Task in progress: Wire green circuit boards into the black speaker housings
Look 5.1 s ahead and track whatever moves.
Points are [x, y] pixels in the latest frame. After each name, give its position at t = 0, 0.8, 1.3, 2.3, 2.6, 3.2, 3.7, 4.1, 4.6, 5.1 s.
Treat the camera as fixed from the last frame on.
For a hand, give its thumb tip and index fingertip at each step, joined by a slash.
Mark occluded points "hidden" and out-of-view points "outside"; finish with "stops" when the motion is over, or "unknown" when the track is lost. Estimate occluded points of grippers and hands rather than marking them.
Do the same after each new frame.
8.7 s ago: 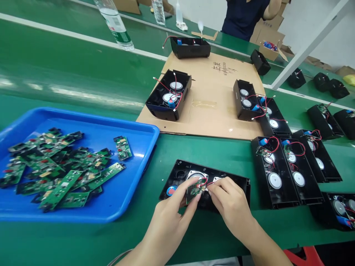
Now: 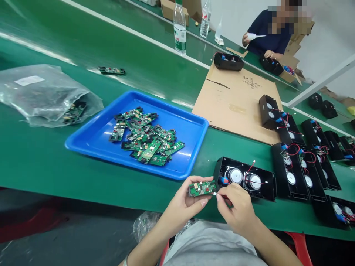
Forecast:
green circuit board: [202, 188] [203, 183] [219, 185] [242, 181] [240, 178] [240, 181] [242, 179] [244, 180] [238, 180] [243, 175]
left hand: [208, 197]/[205, 183] [206, 187]/[208, 174] [215, 193]/[216, 186] [245, 185]/[245, 173] [243, 182]/[241, 170] [240, 183]/[244, 173] [240, 181]/[247, 175] [243, 182]/[253, 176] [240, 182]/[243, 176] [244, 181]/[244, 174]
right hand: [220, 193]/[217, 202] [214, 181]/[210, 190] [225, 190]/[217, 195] [257, 175]/[253, 176] [251, 178]/[243, 183] [248, 181]/[241, 187] [248, 178]/[243, 179] [248, 178]/[241, 179] [253, 171]/[245, 166] [258, 181]/[253, 183]

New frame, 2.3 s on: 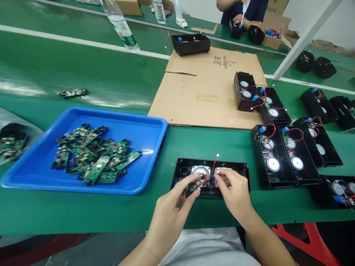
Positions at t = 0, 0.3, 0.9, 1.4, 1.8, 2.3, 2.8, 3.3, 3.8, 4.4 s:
green circuit board: [195, 185] [194, 182] [195, 186] [198, 183] [195, 185] [189, 186] [198, 178] [198, 182] [197, 184] [195, 189]
left hand: [199, 190]/[200, 175] [197, 187]/[199, 171] [194, 188]/[203, 174] [193, 187]/[206, 176] [193, 188]/[208, 178] [189, 189]/[198, 179] [197, 185]/[200, 176] [198, 187]/[201, 177] [197, 188]/[204, 177] [196, 188]/[206, 182]
right hand: [218, 174]/[213, 176] [209, 180]/[205, 185] [207, 183]/[205, 189] [204, 181]/[205, 181] [203, 180]/[201, 181] [213, 169]/[207, 165] [218, 182]/[212, 184] [213, 182]/[207, 184] [210, 179]/[209, 187] [203, 184]/[200, 178]

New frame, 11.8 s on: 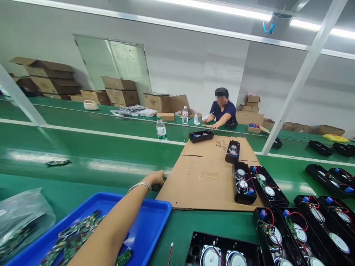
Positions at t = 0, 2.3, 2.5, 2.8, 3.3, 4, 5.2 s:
green circuit board: hidden [162, 233] [146, 263] outside outside outside outside
left hand: [169, 175]/[168, 173] [177, 218]/[176, 226] [163, 242]/[163, 250] outside outside outside outside

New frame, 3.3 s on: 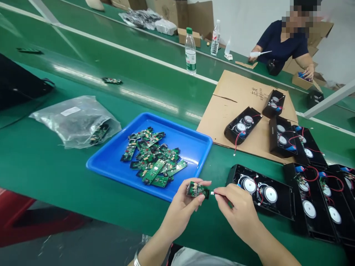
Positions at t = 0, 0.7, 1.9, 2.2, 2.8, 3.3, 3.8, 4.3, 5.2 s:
green circuit board: [198, 191] [210, 186] [223, 202] [246, 220] [248, 199] [251, 200] [246, 195] [251, 195] [256, 193]
left hand: [205, 194]/[201, 184] [209, 192]/[211, 176] [226, 207]/[225, 197] [252, 220]/[245, 212] [252, 201]/[253, 194] [254, 198]/[258, 198] [251, 197]/[252, 192] [257, 199]/[250, 189] [259, 192]/[258, 189]
right hand: [219, 192]/[213, 197] [217, 190]/[214, 202] [264, 205]/[256, 200] [266, 201]/[261, 201] [261, 198]/[256, 204] [262, 197]/[254, 193] [258, 188]/[254, 183] [268, 193]/[267, 198] [268, 199]/[261, 201]

